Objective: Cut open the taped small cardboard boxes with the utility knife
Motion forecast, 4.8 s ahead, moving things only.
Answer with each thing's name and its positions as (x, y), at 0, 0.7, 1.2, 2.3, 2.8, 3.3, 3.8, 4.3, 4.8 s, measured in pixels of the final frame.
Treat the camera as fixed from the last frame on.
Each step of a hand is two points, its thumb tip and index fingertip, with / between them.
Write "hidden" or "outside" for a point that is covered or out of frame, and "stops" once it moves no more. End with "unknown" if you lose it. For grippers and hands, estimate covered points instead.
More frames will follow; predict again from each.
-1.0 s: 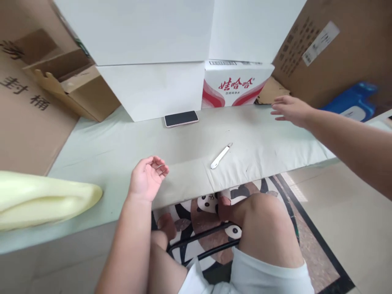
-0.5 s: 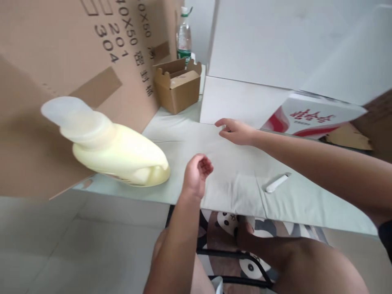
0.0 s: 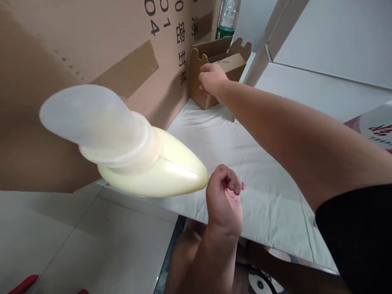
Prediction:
small brown cardboard box: (216, 75) (313, 245) (365, 270) (301, 210) (304, 208) (327, 189) (334, 196) (328, 196) (345, 203)
white utility knife: (351, 214) (351, 214) (351, 214) (351, 214) (351, 214) (351, 214) (351, 214) (351, 214) (332, 206)
left hand: (228, 171)/(227, 186) (320, 230)/(302, 206) (355, 222)/(292, 217) unknown
right hand: (198, 78)/(197, 73) outside outside outside (378, 241)/(363, 215) outside outside/(383, 237) outside/(372, 222) (339, 211)/(322, 196)

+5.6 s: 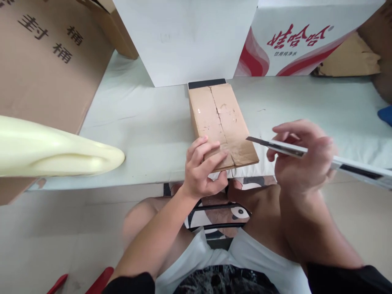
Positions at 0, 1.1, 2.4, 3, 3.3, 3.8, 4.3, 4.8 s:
white utility knife: (325, 159) (294, 168) (291, 167) (292, 159) (293, 158) (293, 158) (295, 159) (296, 151)
right hand: (326, 132)/(274, 136) (238, 148)/(240, 153) (236, 151)/(238, 155) (239, 152)/(244, 162) (242, 152)/(246, 165) (239, 154)/(243, 163) (239, 156)/(245, 166) (243, 159)/(250, 173)

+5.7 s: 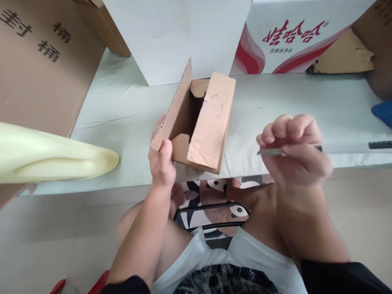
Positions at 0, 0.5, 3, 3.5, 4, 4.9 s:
small brown cardboard box: (197, 121) (201, 123) (249, 163) (247, 164) (222, 139) (230, 126)
white utility knife: (331, 149) (265, 128) hidden hidden (290, 131) (290, 131)
left hand: (166, 141)/(169, 121) (149, 117)/(163, 107) (181, 126)/(195, 139) (189, 132)/(184, 140) (159, 125)/(169, 140) (154, 126)/(178, 125)
right hand: (276, 142)/(286, 141) (269, 140)/(264, 134) (276, 126)/(262, 110) (267, 129)/(249, 117) (238, 149)/(237, 125) (221, 163)/(223, 150)

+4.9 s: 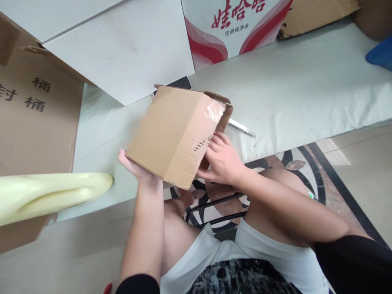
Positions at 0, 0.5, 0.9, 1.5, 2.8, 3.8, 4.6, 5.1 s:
small brown cardboard box: (178, 135) (181, 137) (188, 136) (165, 150) (186, 115) (305, 10) stops
white utility knife: (240, 127) (240, 127) (240, 127) (240, 127) (240, 127) (240, 127) (196, 135) hidden
left hand: (121, 149)/(146, 141) (119, 151)/(145, 144) (127, 148)/(153, 138) unknown
right hand: (192, 166)/(195, 152) (189, 167)/(194, 166) (190, 172)/(188, 164) (209, 148)/(201, 141) (247, 116)/(240, 121) unknown

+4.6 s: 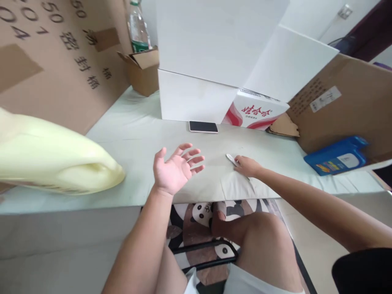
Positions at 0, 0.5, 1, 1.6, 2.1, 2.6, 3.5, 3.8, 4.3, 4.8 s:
small brown cardboard box: (145, 72) (145, 72) (141, 84) (136, 100) (214, 168) (221, 172) (218, 161) (217, 163) (213, 166) (212, 165)
white utility knife: (235, 162) hidden hidden (167, 108) (286, 204) (292, 224) (254, 198) (284, 155) (237, 164) (237, 162)
left hand: (167, 146)/(188, 147) (148, 144)/(165, 145) (167, 152)/(181, 157) (151, 145)/(154, 153) (167, 147)/(173, 132) (207, 144)/(209, 140) (198, 141)/(197, 138) (205, 144)/(204, 128) (207, 145)/(207, 138) (201, 148)/(207, 139)

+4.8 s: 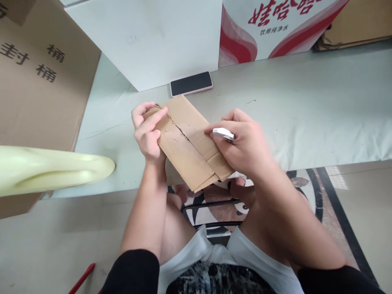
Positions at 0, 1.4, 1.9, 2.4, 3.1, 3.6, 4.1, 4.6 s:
small brown cardboard box: (191, 143) hidden (200, 98) (202, 112) (205, 122) (211, 133) (203, 132) (205, 131)
white utility knife: (222, 134) (224, 138) (252, 128) (240, 129) (311, 123) (306, 138) (245, 140) (253, 137)
right hand: (215, 134)/(203, 135) (208, 142)/(196, 117) (231, 124)/(222, 114) (223, 126)/(215, 123) (269, 107)/(252, 98) unknown

